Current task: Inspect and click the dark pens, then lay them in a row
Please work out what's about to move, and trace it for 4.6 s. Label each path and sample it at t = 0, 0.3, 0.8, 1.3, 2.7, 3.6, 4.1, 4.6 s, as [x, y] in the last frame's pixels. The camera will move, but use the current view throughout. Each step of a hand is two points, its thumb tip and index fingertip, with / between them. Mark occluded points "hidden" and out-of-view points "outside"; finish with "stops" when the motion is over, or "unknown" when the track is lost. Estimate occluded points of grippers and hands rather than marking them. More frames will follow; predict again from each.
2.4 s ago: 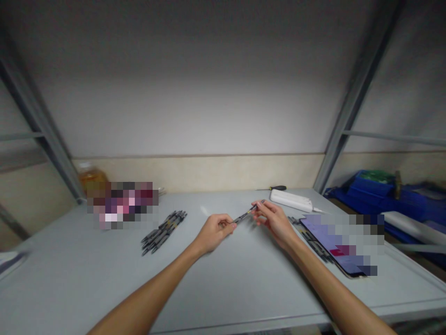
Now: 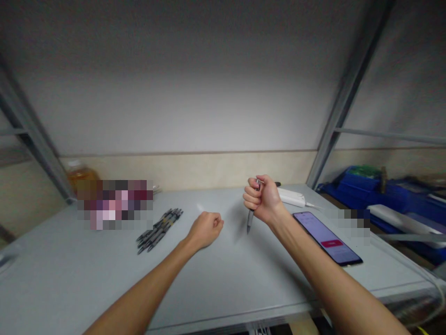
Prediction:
dark click pen: [252, 208] [253, 208] [256, 218] [260, 212] hidden hidden hidden hidden
left hand: [221, 221]/[218, 231] [221, 221]/[219, 231] [222, 222]/[219, 231] [222, 222]/[219, 231] [222, 222]/[220, 230] [221, 221]/[221, 227] [191, 215]/[196, 208] [190, 214]/[195, 211]
right hand: [255, 176]/[260, 187] [255, 175]/[258, 188] [247, 197]/[249, 194] [264, 216]/[259, 209] [287, 217]/[280, 220] [280, 218]/[274, 215] [270, 220]/[267, 219] [267, 222]/[264, 223]

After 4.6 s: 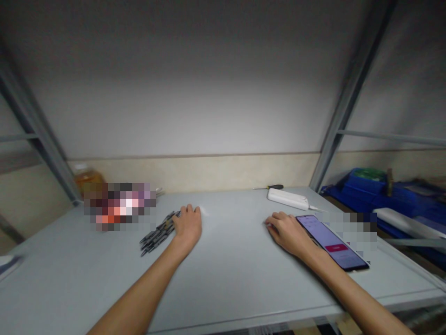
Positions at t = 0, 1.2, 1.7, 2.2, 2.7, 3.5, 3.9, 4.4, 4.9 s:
dark click pen: hidden [231, 226] [237, 222] [237, 223] [236, 223] [233, 214] [230, 213] [233, 210] [234, 209]
left hand: [192, 217]/[197, 213] [233, 229]/[234, 225] [230, 222]/[230, 224] [234, 225]/[234, 228] [236, 223]/[236, 224] [228, 213]/[228, 215] [218, 204]/[215, 220] stops
right hand: [270, 225]/[266, 225] [237, 231]/[237, 231] [247, 229]/[240, 218] [237, 220]/[242, 226] [240, 217]/[244, 223] [238, 217]/[242, 218] [240, 219]/[238, 214] [244, 214]/[242, 210] [244, 212]/[242, 207]

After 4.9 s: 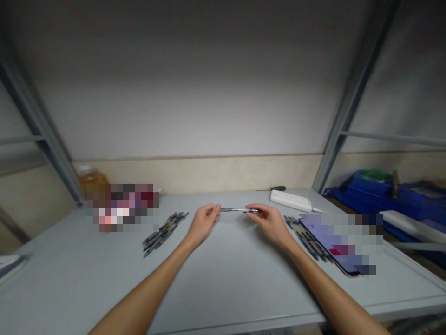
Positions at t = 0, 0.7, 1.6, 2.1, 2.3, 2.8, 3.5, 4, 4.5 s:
left hand: [221, 205]/[218, 218] [213, 199]/[210, 214] [211, 198]/[207, 212] [210, 197]/[205, 212] [211, 198]/[206, 212] [216, 201]/[211, 216] [228, 213]/[226, 214] [222, 208]/[219, 208] [222, 208]/[220, 208]
right hand: [247, 213]/[245, 208] [251, 209]/[250, 205] [254, 206]/[252, 204] [255, 204]/[253, 203] [253, 205]/[251, 204] [250, 210]/[247, 206] [252, 204]/[254, 230] [250, 209]/[253, 223] [250, 207]/[252, 225]

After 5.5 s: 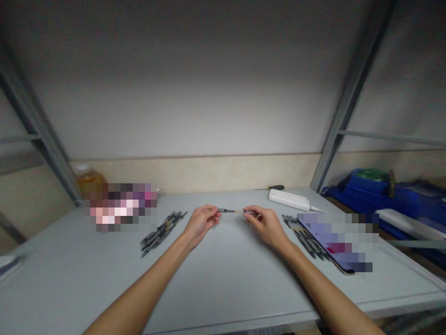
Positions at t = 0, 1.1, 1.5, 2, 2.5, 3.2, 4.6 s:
dark click pen: [235, 211] [236, 220] [235, 219] [237, 216] [265, 214] stops
left hand: [219, 209]/[218, 211] [231, 221]/[228, 231] [227, 220]/[230, 226] [230, 219]/[231, 221] [231, 220]/[230, 222] [226, 220]/[224, 226] [207, 220]/[210, 217]
right hand: [245, 215]/[242, 214] [242, 215]/[247, 225] [242, 215]/[245, 225] [245, 209]/[248, 218] [267, 183]/[267, 197] [265, 178]/[269, 192] [262, 217]/[261, 219]

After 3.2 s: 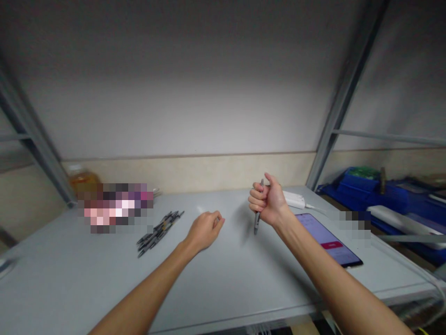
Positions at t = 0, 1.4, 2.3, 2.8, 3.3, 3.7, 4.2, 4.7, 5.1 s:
dark click pen: [259, 209] [259, 213] [276, 215] hidden hidden hidden hidden hidden hidden
left hand: [223, 219]/[221, 225] [204, 219]/[207, 216] [203, 219]/[204, 216] [196, 218]/[199, 213] [183, 216]/[186, 207] [176, 219]/[177, 212] [183, 218]/[184, 208] [179, 217]/[182, 214] [183, 214]/[185, 213]
right hand: [261, 176]/[265, 190] [258, 215]/[257, 217] [279, 218]/[276, 215] [269, 216]/[269, 212] [249, 220]/[246, 216] [246, 224]/[243, 223] stops

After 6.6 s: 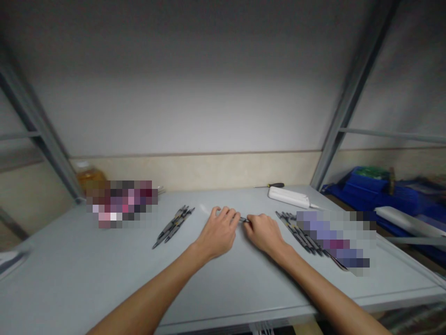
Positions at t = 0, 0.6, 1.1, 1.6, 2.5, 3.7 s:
dark click pen: [243, 220] [234, 225] [234, 219] [236, 215] [238, 213] [239, 205]
left hand: [236, 226]/[240, 218] [229, 228]/[229, 227] [232, 220]/[231, 221] [230, 218]/[232, 215] [220, 203]/[218, 222] [216, 199]/[210, 215]
right hand: [247, 222]/[249, 225] [240, 225]/[240, 226] [239, 222]/[238, 222] [244, 219]/[242, 217] [249, 216]/[250, 212] [260, 204]/[259, 200]

